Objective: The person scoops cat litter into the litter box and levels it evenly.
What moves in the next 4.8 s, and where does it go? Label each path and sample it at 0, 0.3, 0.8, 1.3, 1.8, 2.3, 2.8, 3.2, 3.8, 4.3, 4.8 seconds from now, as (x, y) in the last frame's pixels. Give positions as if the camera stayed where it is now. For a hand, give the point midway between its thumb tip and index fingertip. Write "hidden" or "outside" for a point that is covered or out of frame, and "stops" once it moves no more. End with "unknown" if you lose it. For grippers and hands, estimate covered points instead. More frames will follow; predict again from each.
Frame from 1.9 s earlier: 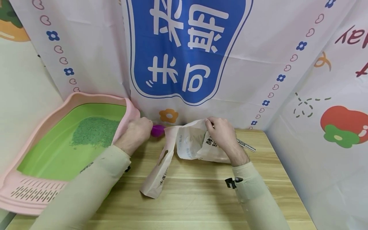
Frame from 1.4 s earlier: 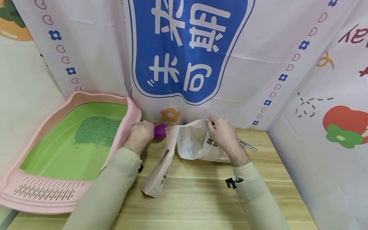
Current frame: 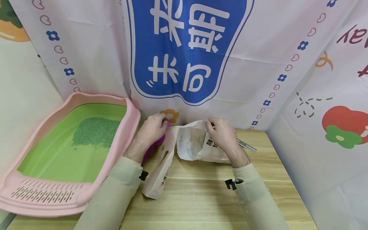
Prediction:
pale pink cat litter bag: (195, 143) (195, 143) (195, 144) (198, 144) (200, 140) (201, 138) (201, 138) (199, 138) (200, 138) (202, 136) (203, 129)
left hand: (163, 121) (171, 125) (174, 126) (174, 120) (173, 114) (171, 110) (171, 111) (171, 110) (171, 110) (169, 108) (167, 103)
right hand: (201, 124) (201, 124) (198, 124) (201, 123) (204, 119) (213, 123) (208, 142) (205, 153) (213, 144) (220, 135) (230, 129)

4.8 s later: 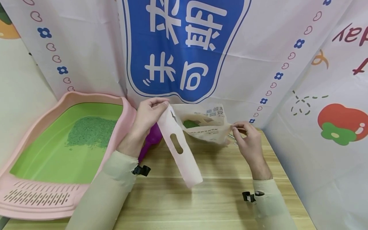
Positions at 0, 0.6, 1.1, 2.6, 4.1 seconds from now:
left hand: (164, 102) (164, 98) (167, 113) (163, 111) (165, 116)
right hand: (228, 127) (231, 124) (230, 124) (235, 124) (234, 128)

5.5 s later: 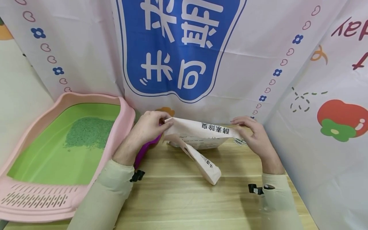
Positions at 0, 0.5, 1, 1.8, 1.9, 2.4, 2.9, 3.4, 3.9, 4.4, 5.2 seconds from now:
left hand: (168, 123) (172, 126) (176, 130) (170, 127) (170, 127) stops
right hand: (229, 126) (215, 132) (218, 130) (217, 128) (218, 128) (224, 126) (228, 127) (230, 130) (231, 133) (230, 140) (230, 140)

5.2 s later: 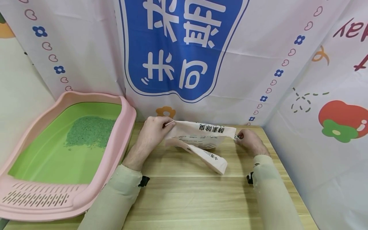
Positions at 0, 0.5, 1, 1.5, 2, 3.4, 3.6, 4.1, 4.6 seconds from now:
silver metal bag clip: (237, 138) (239, 135) (240, 133) (237, 126) (236, 120) (220, 119) (216, 122) (208, 127) (208, 129)
right hand: (231, 140) (236, 135) (237, 132) (236, 127) (234, 122) (223, 118) (219, 120) (211, 125) (211, 128)

